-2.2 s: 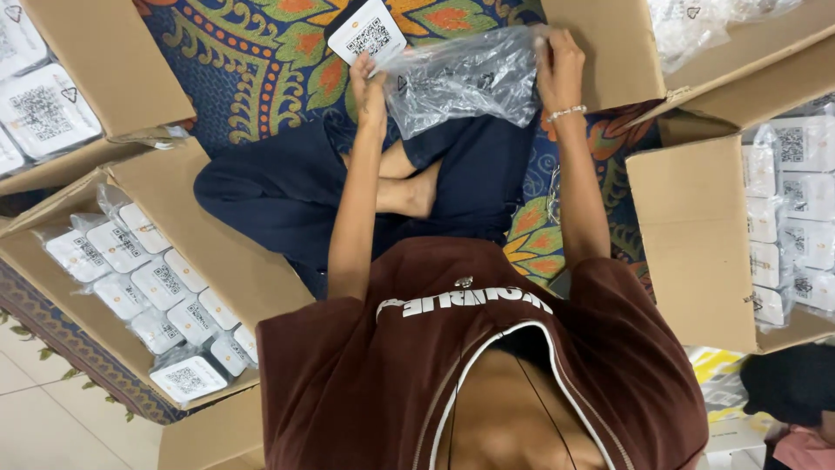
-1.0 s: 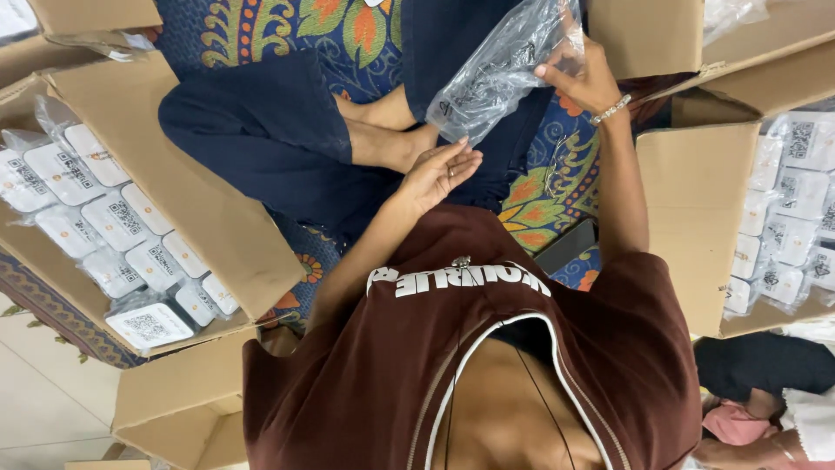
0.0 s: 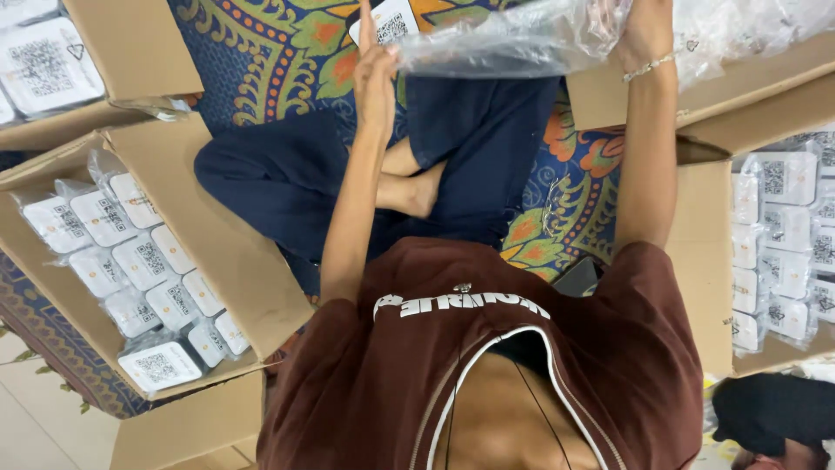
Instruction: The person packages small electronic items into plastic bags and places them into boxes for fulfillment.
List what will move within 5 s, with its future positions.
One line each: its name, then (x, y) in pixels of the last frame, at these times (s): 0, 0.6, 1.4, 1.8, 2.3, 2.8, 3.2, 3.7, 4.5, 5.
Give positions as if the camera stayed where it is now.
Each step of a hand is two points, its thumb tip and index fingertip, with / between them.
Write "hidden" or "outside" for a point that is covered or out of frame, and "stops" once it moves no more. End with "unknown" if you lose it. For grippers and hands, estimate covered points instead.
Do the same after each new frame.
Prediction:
clear plastic bag: (509, 42) (465, 105) (464, 125) (455, 120) (416, 146) (403, 135) (405, 110) (391, 44) outside outside
left hand: (390, 55)/(382, 19) (400, 103)/(393, 78) (391, 134)/(387, 113) (387, 129)/(377, 106) (349, 133)/(339, 112) (339, 127)/(323, 109) (335, 112)/(314, 88) (315, 70)/(271, 34) outside outside
right hand: outside (540, 76)/(537, 80) (546, 70)/(549, 71) (544, 77)/(546, 74) (530, 95)/(533, 100) (461, 161)/(471, 120) (470, 100)/(472, 65) outside outside outside

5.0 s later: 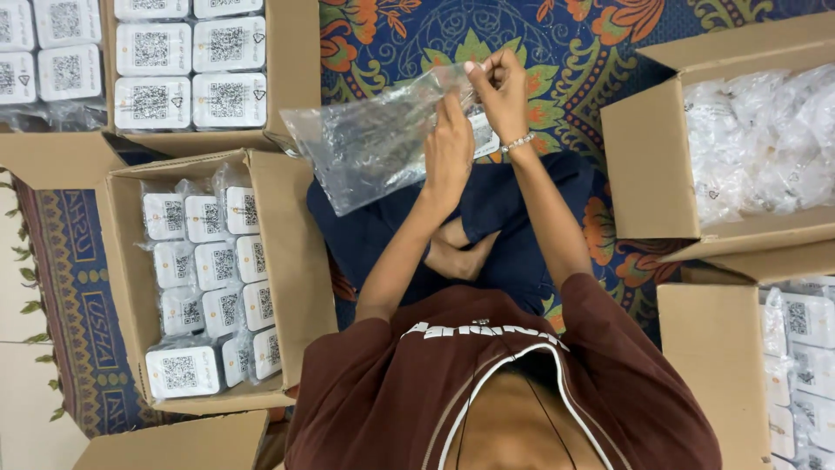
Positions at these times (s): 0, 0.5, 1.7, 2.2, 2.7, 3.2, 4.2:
clear plastic bag: (385, 137) (358, 109) (309, 126) (355, 147) (344, 176) (324, 170) (339, 178)
black device with white QR code face: (483, 133) (483, 133) (479, 144) (513, 142) (480, 161) (484, 163) (431, 160)
left hand: (462, 116)/(456, 95) (421, 98)/(417, 95) (401, 122)/(392, 71) (428, 144)/(414, 76) (445, 175)/(450, 108) (414, 166)/(418, 115) (412, 191)/(415, 131)
right hand: (469, 67)/(484, 74) (460, 99)/(470, 79) (487, 142)/(497, 119) (507, 111)/(491, 114) (485, 132)/(474, 124) (459, 138)/(460, 125) (452, 146)/(436, 147)

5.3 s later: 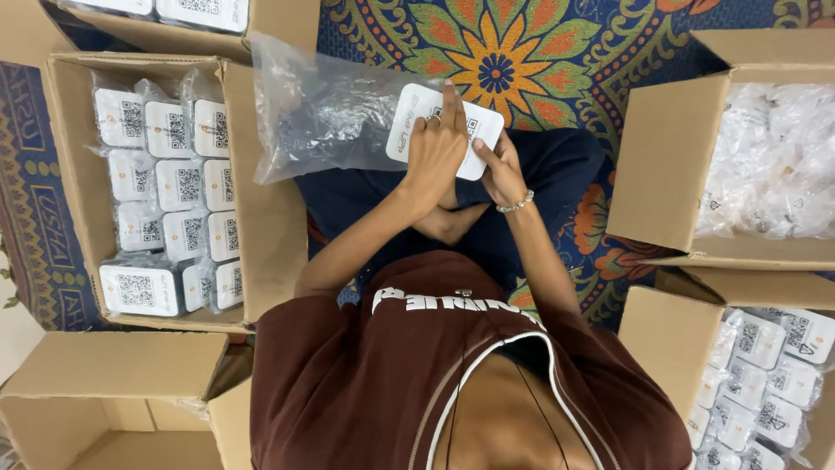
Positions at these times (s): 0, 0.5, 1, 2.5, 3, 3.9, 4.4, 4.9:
clear plastic bag: (350, 115) (391, 94) (422, 110) (460, 137) (467, 144) (485, 138) (489, 118) (482, 126)
black device with white QR code face: (444, 131) (454, 130) (442, 121) (465, 130) (470, 137) (482, 142) (487, 122) (483, 119)
left hand: (448, 135)/(450, 94) (484, 174)/(500, 142) (498, 185)/(516, 155) (441, 177)/(438, 172) (426, 162)/(423, 156) (448, 152)/(439, 145) (453, 116)/(444, 119) (456, 135)/(459, 87)
right hand: (476, 141)/(476, 119) (496, 149)/(488, 128) (467, 164)/(478, 140) (472, 168)/(492, 137) (515, 204)/(504, 150) (516, 152)/(527, 146) (522, 119)/(534, 128) (514, 142)/(517, 128)

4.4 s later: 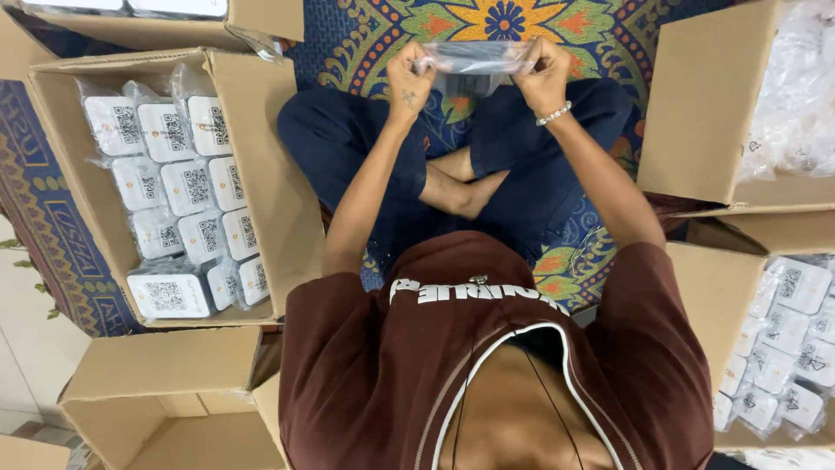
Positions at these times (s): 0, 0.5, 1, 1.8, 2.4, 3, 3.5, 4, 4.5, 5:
clear plastic bag: (472, 63) (466, 72) (460, 73) (441, 76) (461, 91) (403, 71) (205, 275) (208, 303) (197, 301) (204, 295)
black device with white QR code face: (470, 68) (466, 64) (461, 65) (443, 76) (471, 86) (403, 71) (205, 275) (208, 303) (197, 301) (204, 295)
left hand: (432, 66)/(422, 70) (438, 87)/(434, 30) (435, 103)/(455, 62) (433, 112)/(438, 75) (475, 84)/(462, 58) (405, 81)/(348, 50) (227, 270)/(201, 275) (235, 293)/(207, 304) (225, 285)/(193, 295) (225, 283)/(191, 293)
right hand: (509, 60)/(523, 69) (503, 87)/(504, 71) (496, 98)/(476, 66) (454, 81)/(452, 63) (471, 90)/(483, 68) (434, 23)/outside (210, 232)/(209, 209) (215, 279)/(204, 257) (223, 271)/(200, 250) (237, 276)/(209, 247)

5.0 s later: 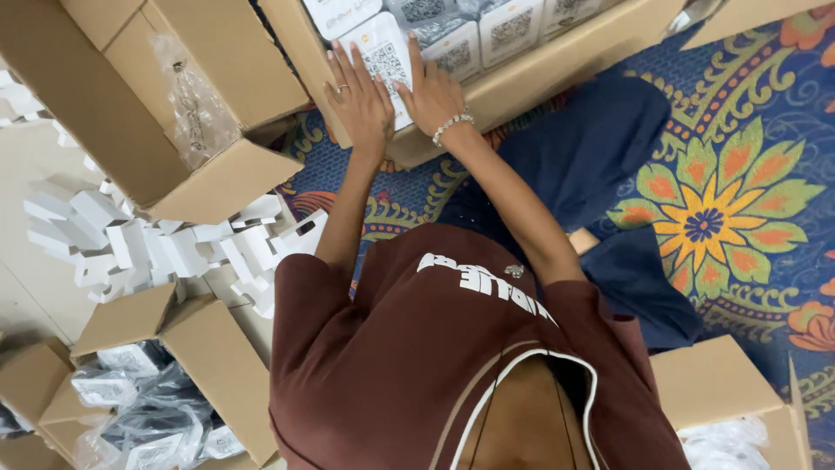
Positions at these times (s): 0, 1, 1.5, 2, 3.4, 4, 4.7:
clear plastic bag: (384, 68) (383, 103) stops
black device with white QR code face: (384, 68) (383, 103) stops
left hand: (376, 77)/(348, 45) (711, 244)/(761, 251) outside unknown
right hand: (398, 87)/(417, 39) (790, 388)/outside outside outside (739, 398)/(755, 405) (748, 445)/(748, 449) outside

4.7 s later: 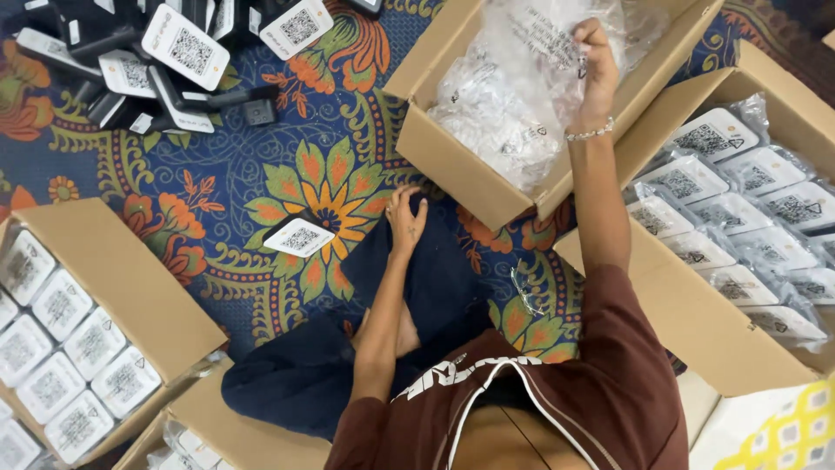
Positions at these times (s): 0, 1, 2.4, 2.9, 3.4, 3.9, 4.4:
clear plastic bag: (541, 52) (335, 291) (333, 303) (313, 315) (293, 359) (292, 348) (302, 343)
left hand: (425, 202)/(417, 190) (310, 304)/(289, 296) (303, 331)/(295, 319) (267, 346)/(271, 342) (270, 305)/(273, 298) (222, 310)/(230, 309) (235, 303)/(247, 304)
right hand: (583, 48)/(581, 39) (342, 244)/(336, 213) (338, 225)/(337, 222) (336, 244)/(338, 243) (301, 278)/(299, 273) (341, 342)/(337, 331) (335, 348)/(328, 337)

